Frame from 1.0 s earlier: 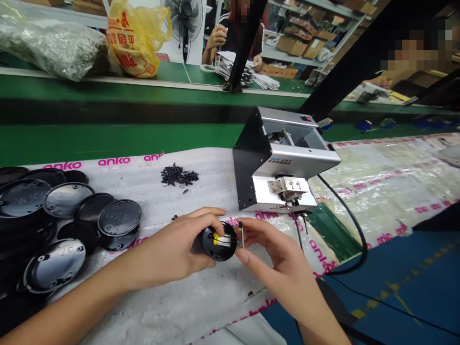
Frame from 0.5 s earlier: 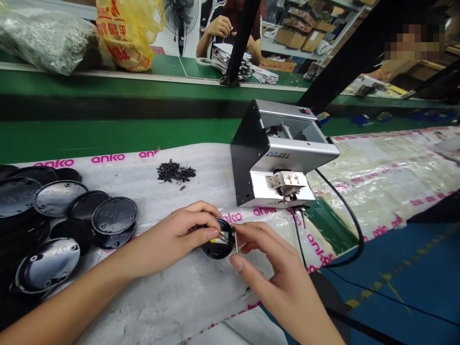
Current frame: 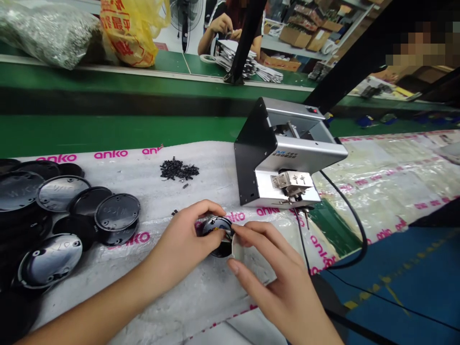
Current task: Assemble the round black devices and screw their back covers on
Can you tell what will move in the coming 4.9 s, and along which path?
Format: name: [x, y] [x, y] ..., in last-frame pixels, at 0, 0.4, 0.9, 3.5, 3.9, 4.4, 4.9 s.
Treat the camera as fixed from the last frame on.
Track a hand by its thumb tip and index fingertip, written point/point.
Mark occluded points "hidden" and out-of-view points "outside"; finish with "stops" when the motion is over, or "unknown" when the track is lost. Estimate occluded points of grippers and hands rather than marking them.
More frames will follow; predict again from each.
thin silver-white disc: [236, 247] [221, 236] [215, 235] hidden [220, 238] stops
round black back cover: [117, 212] [117, 212] [117, 212] [217, 246] [292, 229] [260, 245] [246, 247]
left hand: [222, 228]/[228, 217] [225, 235]/[230, 218] [212, 244]/[211, 200] [225, 240]/[223, 226] [228, 234]/[219, 223] stops
right hand: [236, 257]/[232, 230] [224, 249]/[222, 236] [222, 254]/[213, 241] [212, 270]/[199, 221] [307, 239]/[292, 211] [248, 269]/[266, 233] [235, 268]/[238, 228]

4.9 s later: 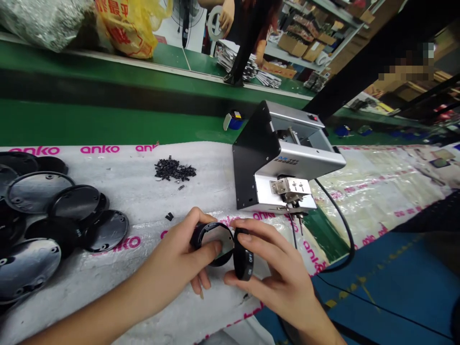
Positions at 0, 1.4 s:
round black device body: [213, 243] [197, 246]
round black back cover: [243, 255] [213, 246]
left hand: [225, 239]/[218, 229] [194, 260]/[219, 226]
right hand: [232, 276]/[238, 236] [209, 269]/[196, 223]

